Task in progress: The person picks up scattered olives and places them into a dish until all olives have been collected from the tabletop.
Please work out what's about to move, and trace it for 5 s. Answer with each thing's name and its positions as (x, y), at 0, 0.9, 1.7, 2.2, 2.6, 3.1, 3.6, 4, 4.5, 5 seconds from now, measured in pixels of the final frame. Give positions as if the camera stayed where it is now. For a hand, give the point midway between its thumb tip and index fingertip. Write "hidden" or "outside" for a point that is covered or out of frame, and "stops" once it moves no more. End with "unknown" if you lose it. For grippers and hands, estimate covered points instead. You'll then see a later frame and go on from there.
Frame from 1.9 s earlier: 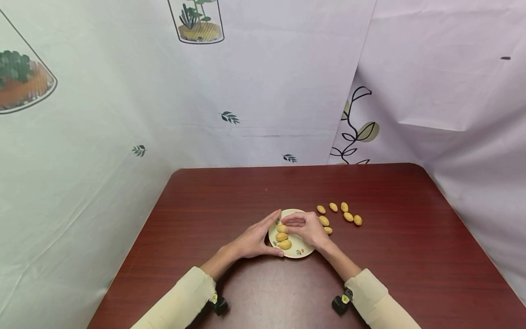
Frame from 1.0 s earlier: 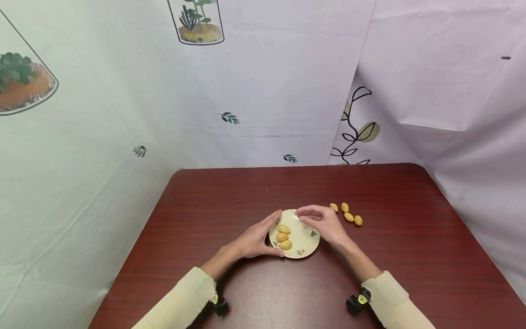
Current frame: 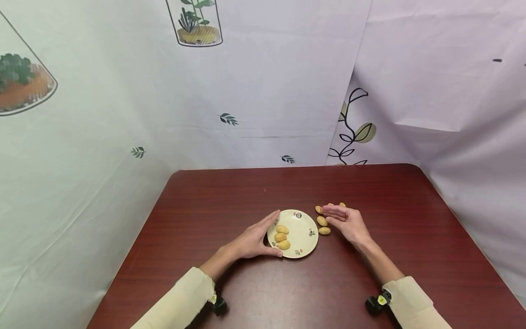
yellow olive: (322, 221) (321, 221) (321, 221) (322, 220) (322, 219) (321, 215) (316, 214) (309, 214) (300, 215) (292, 220)
right hand: (323, 215) (319, 220) (318, 222) (319, 221) (320, 219) (319, 215) (313, 215) (306, 215) (297, 216) (288, 220)

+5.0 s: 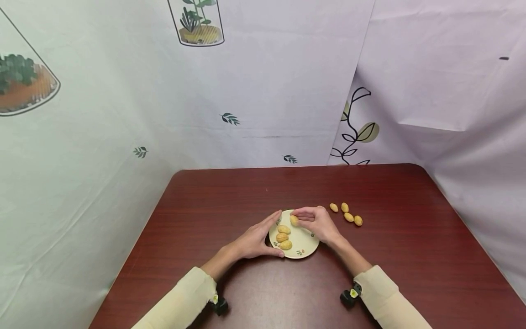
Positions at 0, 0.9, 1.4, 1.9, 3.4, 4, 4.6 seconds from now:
right hand: (290, 220) (283, 222) (283, 222) (284, 221) (313, 205) (325, 211) (324, 226)

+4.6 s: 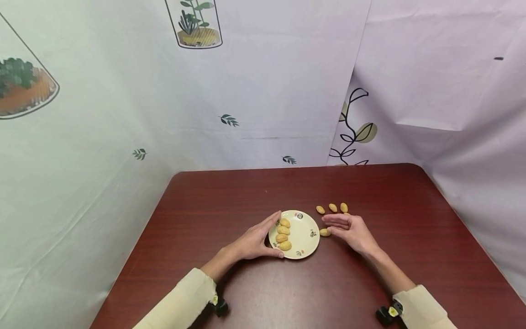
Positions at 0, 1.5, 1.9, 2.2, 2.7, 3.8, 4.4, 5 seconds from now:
yellow olive: (325, 232) (325, 231) (324, 232) (326, 232) (329, 229) (309, 217) (300, 218) (294, 221)
right hand: (324, 227) (322, 232) (322, 232) (323, 233) (326, 229) (306, 218) (296, 219) (291, 222)

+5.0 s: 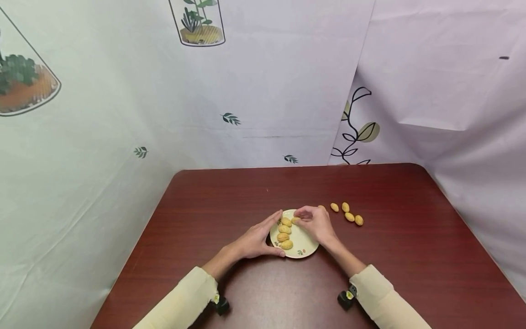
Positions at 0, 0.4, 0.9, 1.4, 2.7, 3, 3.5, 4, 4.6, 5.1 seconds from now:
right hand: (292, 221) (291, 222) (290, 221) (292, 217) (319, 208) (328, 208) (346, 206) (354, 212) (354, 216) (354, 217)

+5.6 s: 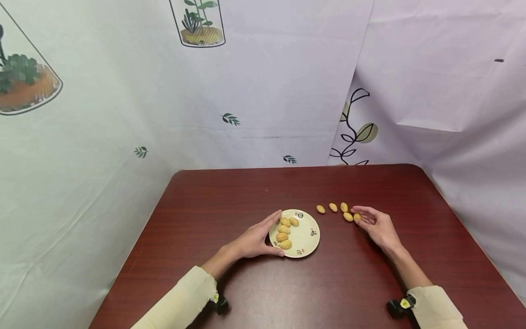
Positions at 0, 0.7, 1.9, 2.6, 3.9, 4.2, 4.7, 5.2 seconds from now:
yellow olive: (357, 218) (359, 215) (338, 214) (324, 215) (304, 222) (301, 224) (299, 225) (296, 227)
right hand: (353, 215) (355, 211) (334, 212) (319, 214) (299, 224) (298, 226) (295, 227) (293, 228)

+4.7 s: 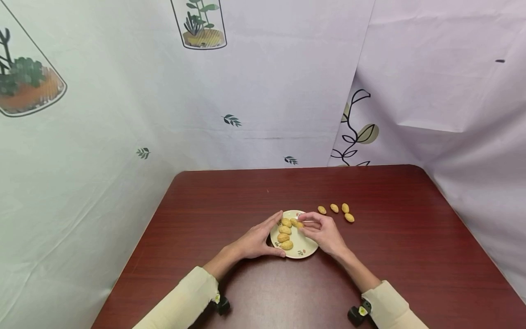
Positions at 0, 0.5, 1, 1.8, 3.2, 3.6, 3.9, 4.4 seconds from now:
right hand: (296, 228) (295, 229) (293, 230) (291, 233) (294, 233) (296, 230) (302, 223) (310, 217)

